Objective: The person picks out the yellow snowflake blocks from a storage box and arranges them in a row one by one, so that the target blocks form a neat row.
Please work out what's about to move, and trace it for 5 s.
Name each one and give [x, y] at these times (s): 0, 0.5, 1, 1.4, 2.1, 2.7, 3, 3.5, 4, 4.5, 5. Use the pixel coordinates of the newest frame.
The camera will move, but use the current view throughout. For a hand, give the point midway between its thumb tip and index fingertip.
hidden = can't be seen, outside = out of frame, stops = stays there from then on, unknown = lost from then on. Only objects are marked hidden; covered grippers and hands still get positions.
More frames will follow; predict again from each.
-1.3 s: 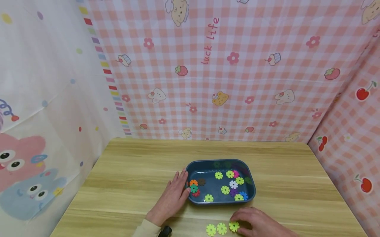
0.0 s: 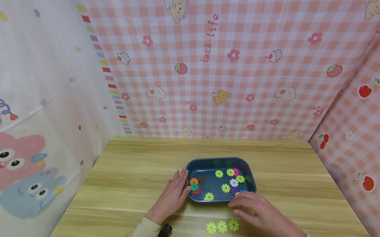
yellow snowflake block: [209, 196] [209, 196] [208, 197] [210, 196] [212, 191] [212, 191] [213, 191] [213, 191] [213, 189] [213, 186] [215, 184]
right hand: [228, 206] [214, 195] [208, 191] [209, 187] [210, 185] [210, 188] [210, 188] [210, 187] [210, 187] [211, 184] [212, 181]

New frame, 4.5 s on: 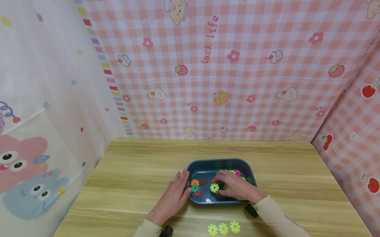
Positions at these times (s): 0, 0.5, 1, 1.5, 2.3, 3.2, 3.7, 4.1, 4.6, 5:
yellow snowflake block: [214, 188] [216, 185] [220, 185] [226, 187] [235, 192] [245, 202] [247, 209] [248, 214] [248, 221] [247, 224]
right hand: [212, 185] [213, 183] [217, 183] [222, 185] [231, 190] [240, 199] [241, 205] [242, 209] [242, 217] [242, 219]

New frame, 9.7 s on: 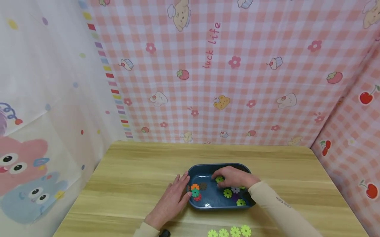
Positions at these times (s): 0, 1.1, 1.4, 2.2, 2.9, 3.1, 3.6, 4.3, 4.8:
yellow snowflake block: [220, 180] [213, 185] [214, 185] [215, 179] [215, 175] [217, 174] [220, 174] [224, 177] [229, 179]
right hand: [212, 180] [210, 182] [211, 183] [212, 178] [213, 174] [214, 173] [217, 173] [220, 176] [224, 178]

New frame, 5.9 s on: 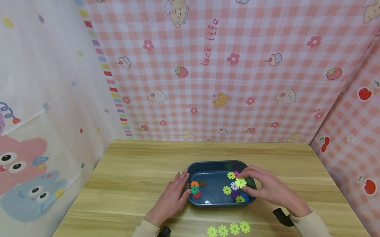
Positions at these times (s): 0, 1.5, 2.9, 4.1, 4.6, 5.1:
yellow snowflake block: [240, 182] [254, 201] [258, 219] [257, 225] stops
right hand: [236, 180] [250, 198] [252, 216] [253, 220] [252, 221] [254, 203]

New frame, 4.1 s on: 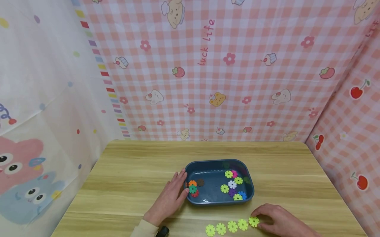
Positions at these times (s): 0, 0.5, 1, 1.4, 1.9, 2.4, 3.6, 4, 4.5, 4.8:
right hand: [250, 218] [250, 218] [251, 201] [247, 177] [244, 177] stops

